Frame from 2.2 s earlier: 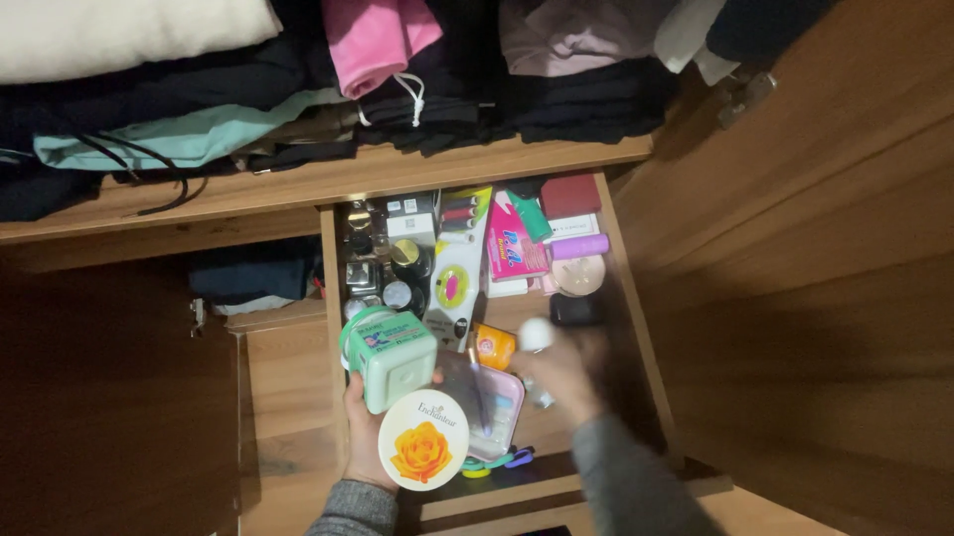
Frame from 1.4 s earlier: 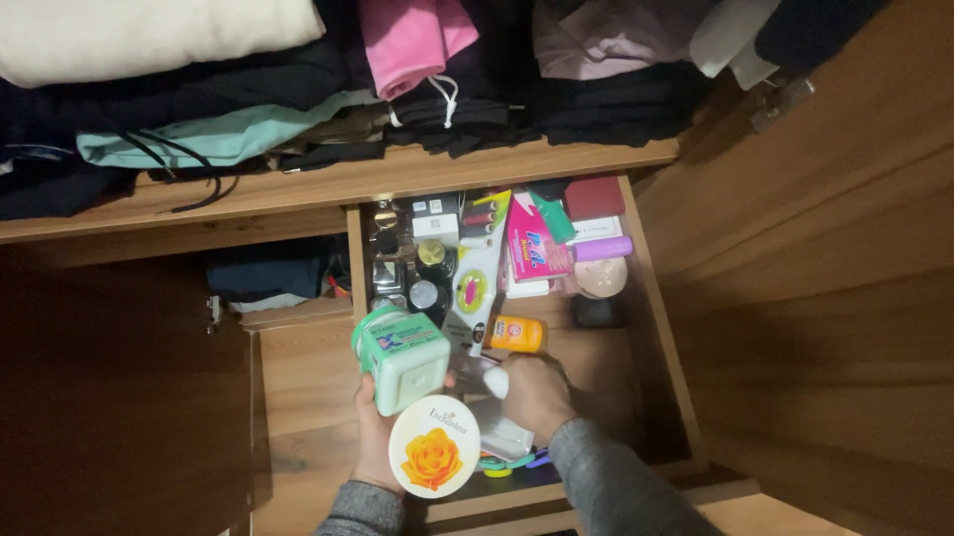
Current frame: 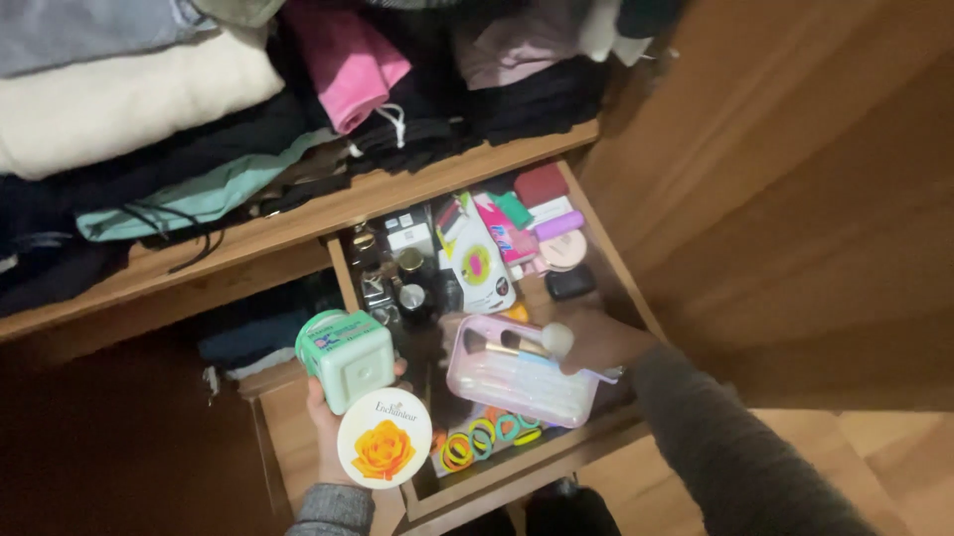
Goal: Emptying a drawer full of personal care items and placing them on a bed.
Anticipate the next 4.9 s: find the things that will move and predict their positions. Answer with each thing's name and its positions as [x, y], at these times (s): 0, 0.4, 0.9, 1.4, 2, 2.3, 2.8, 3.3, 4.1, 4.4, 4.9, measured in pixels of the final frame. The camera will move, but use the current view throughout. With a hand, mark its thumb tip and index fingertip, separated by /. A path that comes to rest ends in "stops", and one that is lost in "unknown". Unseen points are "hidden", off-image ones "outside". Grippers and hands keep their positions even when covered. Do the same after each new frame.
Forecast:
mint green lidded jar: [347, 359] [402, 353] outside outside outside outside outside outside outside outside outside
round cream tub with orange rose lid: [385, 438] [433, 443] outside outside outside outside outside outside outside outside outside
roll-on deodorant with white cap: [562, 345] [641, 370] outside outside outside outside outside outside outside stops
pink plastic case with makeup brushes: [519, 372] [557, 371] outside outside outside outside outside outside stops
left hand: [295, 382]/[388, 353] [364, 370]/[444, 355] outside outside outside outside outside outside outside outside outside
right hand: [560, 376]/[550, 337] [629, 394]/[612, 358] outside outside outside outside outside outside outside outside outside

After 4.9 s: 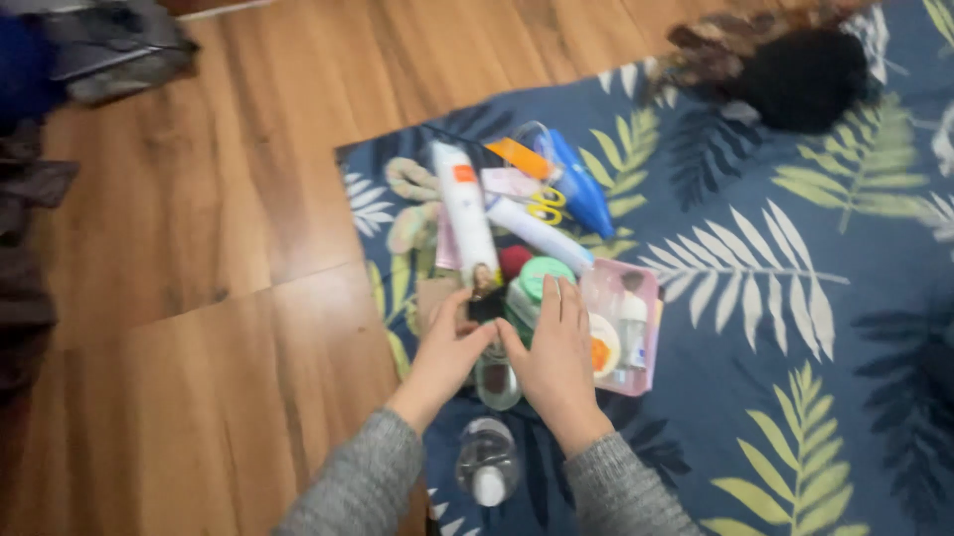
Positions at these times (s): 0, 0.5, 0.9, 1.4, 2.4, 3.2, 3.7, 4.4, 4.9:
left hand: [496, 324]/[468, 292] outside unknown
right hand: [498, 328]/[550, 280] outside unknown

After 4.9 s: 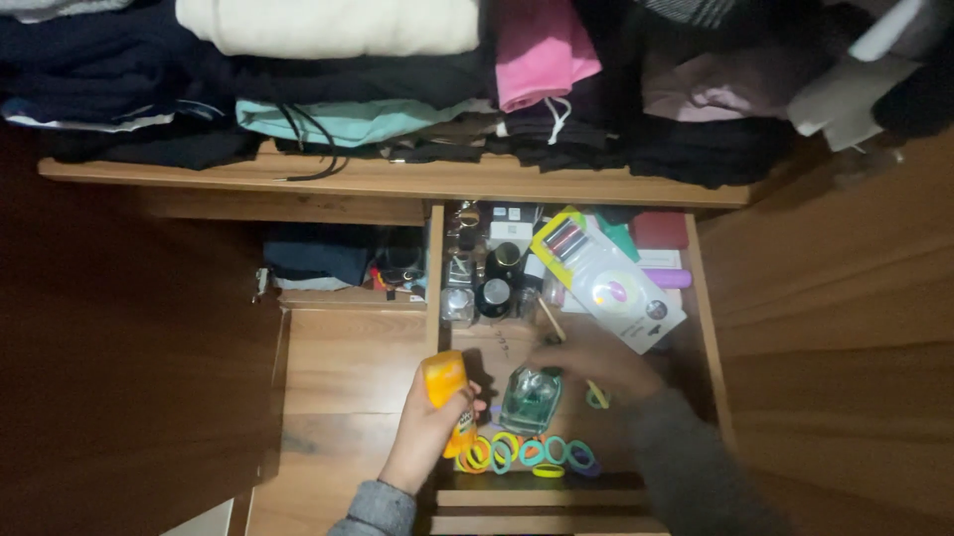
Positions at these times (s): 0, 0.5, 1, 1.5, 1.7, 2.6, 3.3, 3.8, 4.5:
orange deodorant stick: [450, 399] [467, 390] [390, 400] [359, 386] [360, 380] [408, 328] [698, 500] outside outside
thin yellow-handled makeup brush: [572, 351] [547, 338] hidden hidden hidden [532, 382] outside outside outside
teal pump bottle: [532, 395] [503, 385] [422, 381] [395, 367] [396, 361] [449, 308] [733, 474] outside outside
dark blue perfume bottle with silver cap: [496, 296] [496, 296] [492, 298] [492, 305] [496, 332] [586, 319] outside hidden outside
left hand: [467, 392]/[460, 365] [500, 396]/[500, 362] [411, 396]/[423, 368] [381, 380]/[392, 355] [385, 372]/[392, 350] [428, 319]/[455, 293] outside/[768, 450] outside outside
right hand: [526, 363]/[521, 343] [487, 317]/[523, 354] [480, 328]/[502, 276] [469, 327]/[496, 282] [489, 349]/[499, 322] [607, 313]/[554, 298] outside unknown

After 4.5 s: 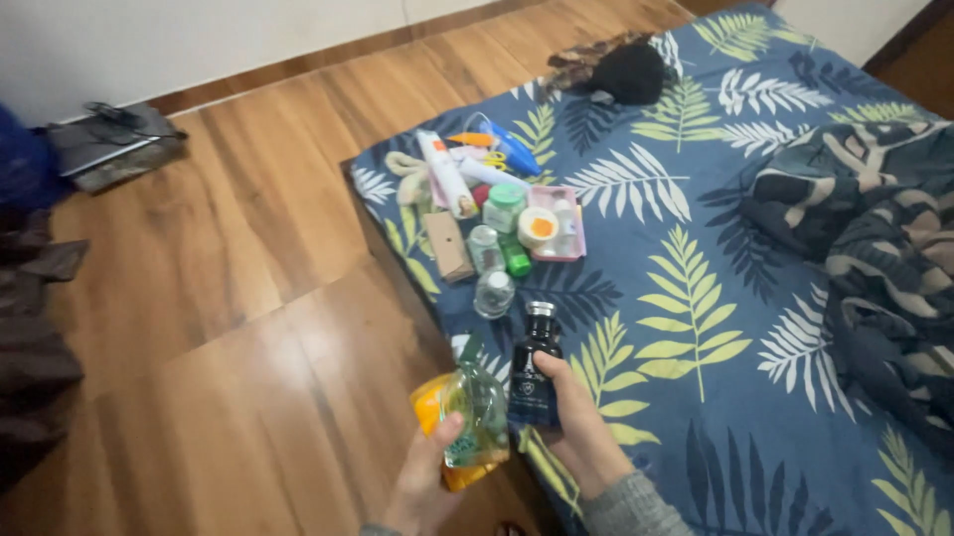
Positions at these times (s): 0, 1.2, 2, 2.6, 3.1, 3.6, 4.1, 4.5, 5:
orange deodorant stick: [443, 427] [542, 335] [542, 353] [580, 334] [572, 336] stops
thin yellow-handled makeup brush: [526, 435] [581, 340] [564, 309] [599, 288] [586, 278] stops
teal pump bottle: [475, 409] [558, 324] [547, 299] stops
dark blue perfume bottle with silver cap: [537, 369] [562, 262] stops
left hand: [459, 415]/[480, 386] [558, 323]/[550, 320] [538, 346]/[533, 341] [571, 340]/[556, 330] [503, 357]/[500, 352] outside unknown
right hand: [537, 354]/[520, 361] [560, 326]/[558, 325] [540, 309]/[562, 294] [602, 289]/[600, 277] [582, 270]/[576, 259] [177, 443]/[156, 444] unknown

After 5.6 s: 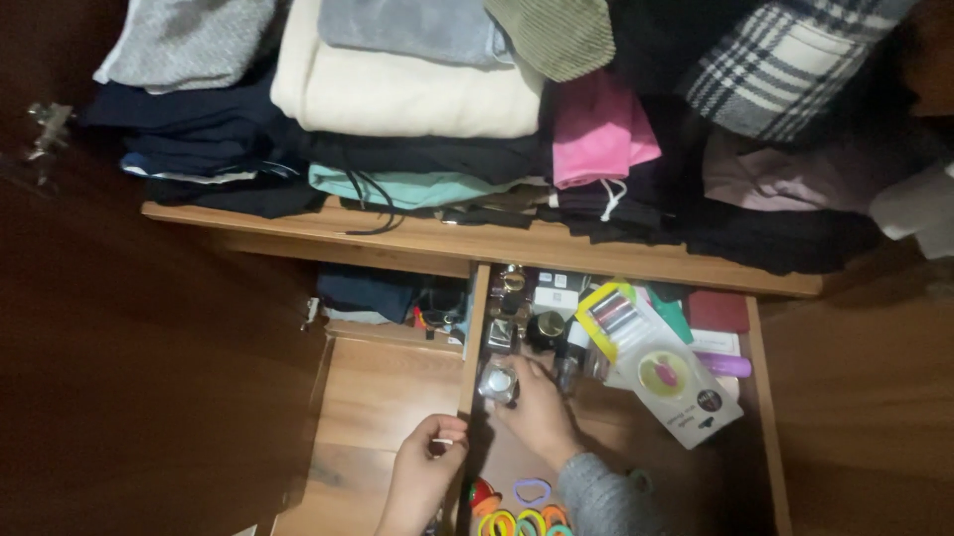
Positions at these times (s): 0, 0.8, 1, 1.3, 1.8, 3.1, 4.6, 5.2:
clear glass perfume bottle with round silver cap: [498, 384] [462, 426] [458, 424] [451, 421] [449, 440] outside outside outside
square dark perfume bottle with chrome top: [501, 333] [501, 333] [499, 339] [496, 354] [508, 380] hidden hidden hidden
left hand: [458, 450]/[466, 431] [476, 454]/[464, 400] [473, 448]/[458, 394] [466, 448]/[453, 396] [472, 470]/[449, 421] unknown
right hand: [491, 410]/[498, 366] [497, 377]/[518, 322] [490, 368]/[503, 321] [488, 376]/[491, 334] [495, 410]/[504, 386] unknown

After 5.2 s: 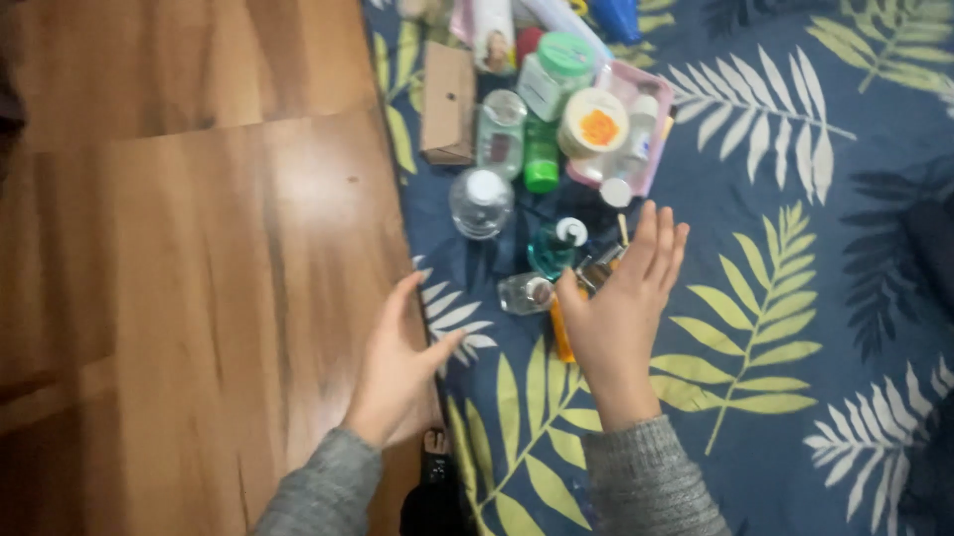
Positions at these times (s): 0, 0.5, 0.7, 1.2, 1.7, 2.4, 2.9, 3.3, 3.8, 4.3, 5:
left hand: [466, 336]/[420, 269] outside unknown
right hand: [566, 280]/[649, 206] outside unknown

